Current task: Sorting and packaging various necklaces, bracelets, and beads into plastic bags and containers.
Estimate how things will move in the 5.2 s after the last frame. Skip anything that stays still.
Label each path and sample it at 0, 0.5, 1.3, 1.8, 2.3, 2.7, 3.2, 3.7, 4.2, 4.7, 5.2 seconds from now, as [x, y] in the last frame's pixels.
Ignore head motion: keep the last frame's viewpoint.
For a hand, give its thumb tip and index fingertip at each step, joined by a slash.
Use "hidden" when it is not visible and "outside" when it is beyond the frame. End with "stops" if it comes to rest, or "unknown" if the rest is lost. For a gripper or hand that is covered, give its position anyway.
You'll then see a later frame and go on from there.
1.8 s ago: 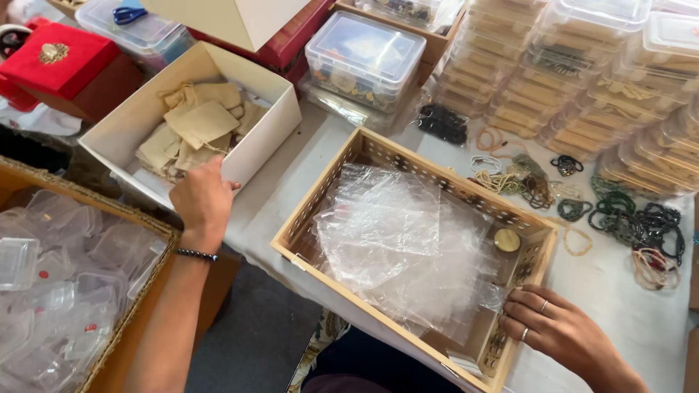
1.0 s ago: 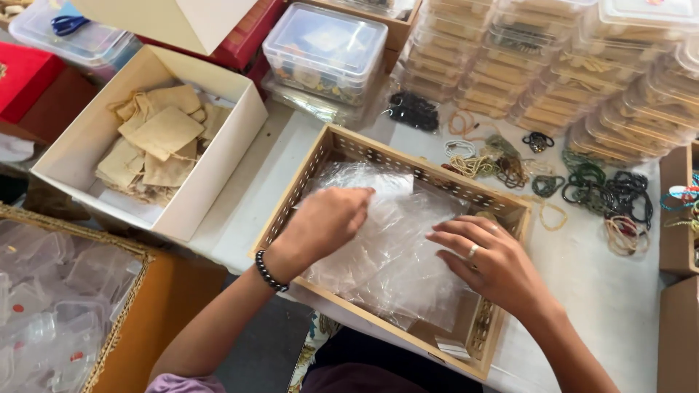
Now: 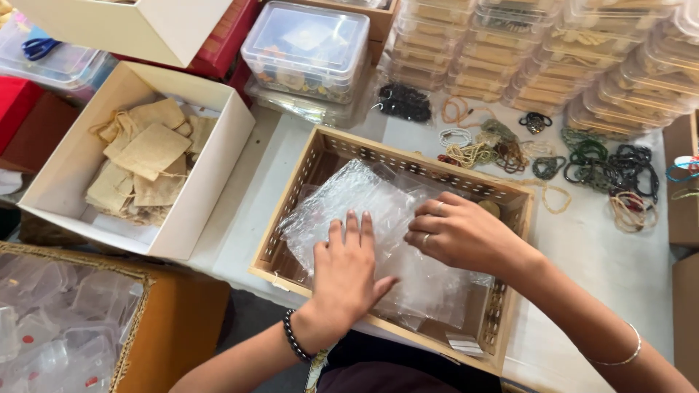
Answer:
bunch of clear plastic bags: [341, 210] [303, 132] [362, 136] [403, 210] [436, 148] [441, 174] [381, 162] [404, 170] [396, 181] [412, 174] [369, 117]
left hand: [390, 276]/[362, 211] [294, 183]/[315, 138] [353, 192]/[357, 181] [422, 288]/[414, 231] [407, 184]/[424, 174] [425, 234]/[433, 184] [385, 197]/[383, 189] [364, 199]/[425, 183] [420, 286]/[407, 192] [410, 247]/[395, 186] [341, 137]/[371, 100]
right hand: [423, 249]/[408, 238] [418, 304]/[393, 264] [409, 314]/[399, 274] [435, 284]/[430, 264] [441, 277]/[426, 260] [452, 219]/[437, 201] [423, 271]/[410, 257] [406, 319]/[380, 281] [420, 248]/[412, 234] [431, 225]/[419, 209] [408, 279]/[393, 240]

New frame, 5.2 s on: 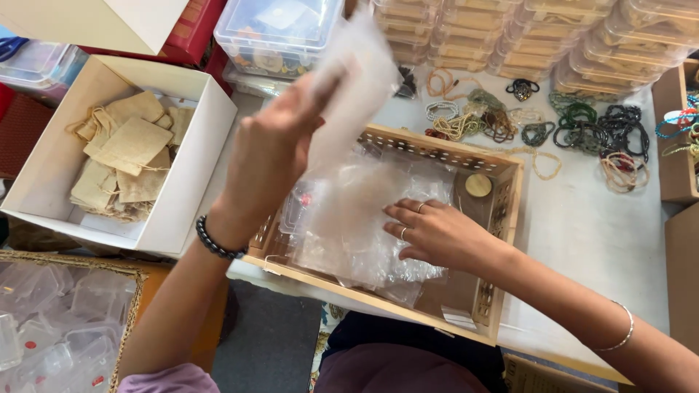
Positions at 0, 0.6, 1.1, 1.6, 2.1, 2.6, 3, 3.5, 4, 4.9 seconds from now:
bunch of clear plastic bags: [349, 93] [392, 138] [362, 118] [395, 122] [391, 126] [409, 147] [375, 139] [376, 152] [384, 124] [380, 89]
left hand: [321, 114]/[346, 71] [361, 158]/[386, 128] [316, 146]/[347, 142] [364, 155]/[381, 120] [354, 142]/[405, 136] [392, 205]/[415, 123] [382, 164]/[419, 152] [379, 175]/[396, 122] [350, 149]/[352, 115] [341, 121]/[339, 98]
right hand: [402, 257]/[385, 220] [400, 199]/[385, 194] [408, 234]/[385, 230] [384, 187]/[366, 177] [400, 234]/[395, 222] [411, 177]/[407, 170] [396, 238]/[391, 228] [404, 213]/[398, 200] [409, 238]/[401, 221] [435, 252]/[410, 236]

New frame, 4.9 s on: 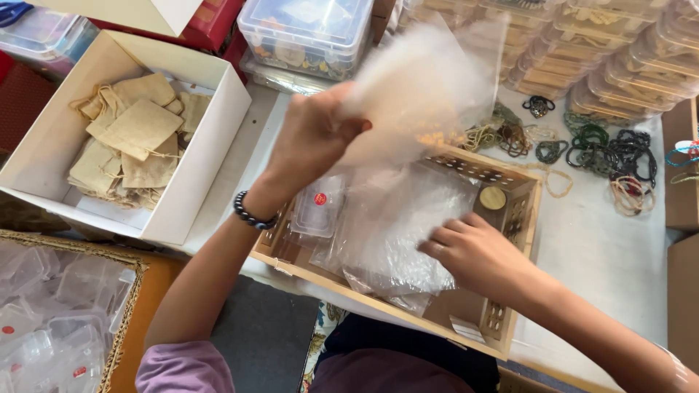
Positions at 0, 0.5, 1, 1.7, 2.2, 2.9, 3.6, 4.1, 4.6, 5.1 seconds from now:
bunch of clear plastic bags: [415, 96] [383, 85] [369, 97] [279, 86] [355, 100] [432, 183] [437, 168] [435, 114] [423, 114] [408, 159]
left hand: [371, 124]/[372, 101] [350, 115]/[353, 108] [357, 125]/[345, 116] [301, 119]/[320, 99] [316, 125]/[321, 113] [410, 190]/[416, 182] [417, 178]/[424, 146] [392, 139]/[388, 106] [379, 133]/[382, 100] [396, 141]/[407, 129]
right hand: [447, 264]/[422, 245] [458, 184]/[450, 148] [442, 209]/[450, 164] [572, 65]/[555, 77] [419, 156]/[418, 140] [434, 226]/[434, 211] [446, 176]/[440, 162] [395, 246]/[372, 249] [432, 198]/[416, 191] [425, 138]/[454, 118]

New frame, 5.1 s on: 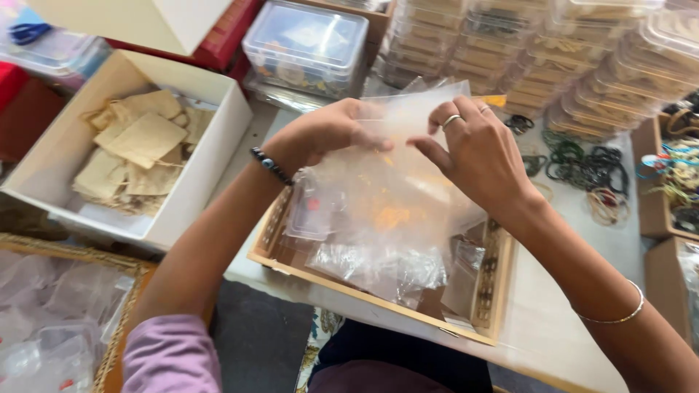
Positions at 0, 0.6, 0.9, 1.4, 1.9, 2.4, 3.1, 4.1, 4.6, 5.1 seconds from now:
bunch of clear plastic bags: [399, 164] [393, 172] [392, 163] [394, 166] [396, 164] [403, 154] [384, 69] [378, 106] [368, 48] [333, 47]
small clear square container: hidden hidden hidden hidden hidden hidden [362, 190] [366, 194] [368, 196] [313, 217]
left hand: [387, 147]/[398, 137] [378, 151]/[388, 135] [370, 143]/[380, 128] [371, 151]/[384, 131] [378, 155]/[394, 143] [380, 161]/[393, 138] [359, 94]/[355, 41] [359, 122]/[363, 76] [333, 59]/[315, 22] [285, 49]/[264, 9]
right hand: [413, 144]/[439, 126] [391, 165]/[415, 127] [380, 287]/[329, 285] [363, 305]/[338, 293] [404, 171]/[421, 159] [415, 173]/[424, 149] [382, 214]/[376, 194] [391, 145]/[402, 110] [393, 205]/[353, 166] [337, 248]/[300, 192]

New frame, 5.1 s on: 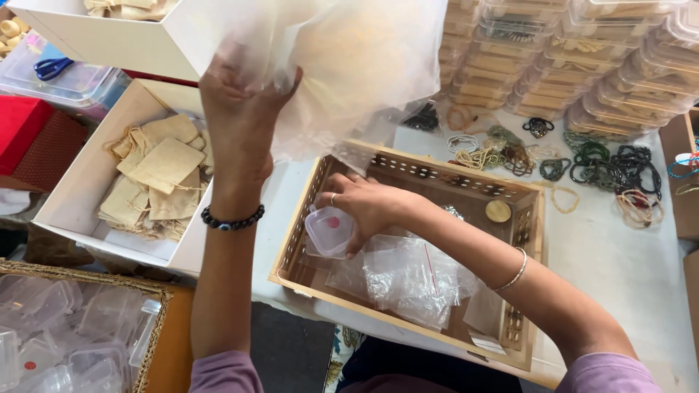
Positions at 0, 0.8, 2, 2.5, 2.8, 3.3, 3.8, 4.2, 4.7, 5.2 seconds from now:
bunch of clear plastic bags: [344, 66] [325, 75] [382, 64] [347, 58] [347, 61] [351, 66] [346, 67] [370, 93] [409, 138] [401, 133]
small clear rectangular container with red sticker: [323, 242] [331, 272] hidden hidden hidden hidden hidden hidden hidden hidden
small clear square container: [330, 230] [347, 251] hidden hidden hidden hidden hidden hidden hidden hidden
clear zip bag with red seal line: [402, 273] [402, 273] [402, 273] [417, 252] [432, 244] stops
left hand: [298, 72]/[276, 34] [284, 78]/[260, 35] [340, 91]/[310, 58] [326, 90]/[295, 62] [327, 93]/[296, 66] [329, 93]/[298, 63] [323, 98]/[287, 67] [342, 101]/[303, 99] [372, 130]/[389, 133] [381, 149]/[373, 135]
right hand: [355, 260]/[316, 206] [368, 286]/[326, 218] [268, 277]/[251, 267] [410, 252]/[413, 240] [442, 205]/[442, 196] [445, 228]/[476, 229] [477, 238]/[473, 204] [543, 148]/[548, 146] [435, 120]/[456, 113] [470, 144]/[490, 127]

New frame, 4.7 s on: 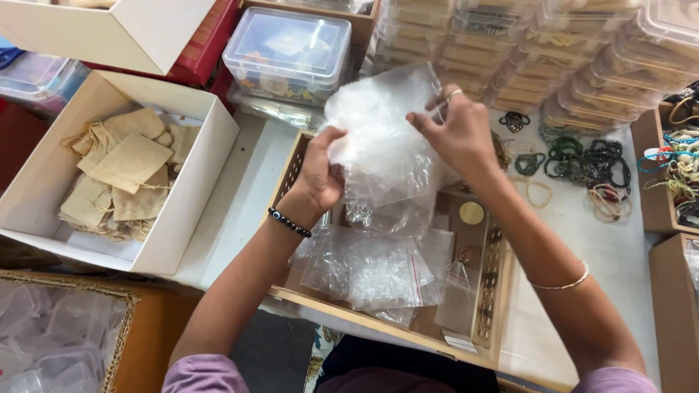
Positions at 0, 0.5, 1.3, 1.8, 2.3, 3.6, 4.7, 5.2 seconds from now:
bunch of clear plastic bags: [382, 136] [375, 130] [368, 130] [369, 131] [362, 128] [373, 128] [373, 136] [370, 144]
left hand: [344, 128]/[363, 130] [354, 147]/[347, 131] [346, 146]/[337, 124] [348, 148]/[340, 121] [354, 149]/[344, 116] [357, 147]/[346, 110] [353, 152]/[352, 130] [356, 154]/[361, 134]
right hand: [409, 118]/[430, 110] [443, 145]/[462, 126] [422, 236]/[424, 209] [469, 251]/[470, 243] [526, 123]/[523, 130] [410, 154]/[453, 45] [437, 229]/[427, 218] [379, 122]/[404, 98]

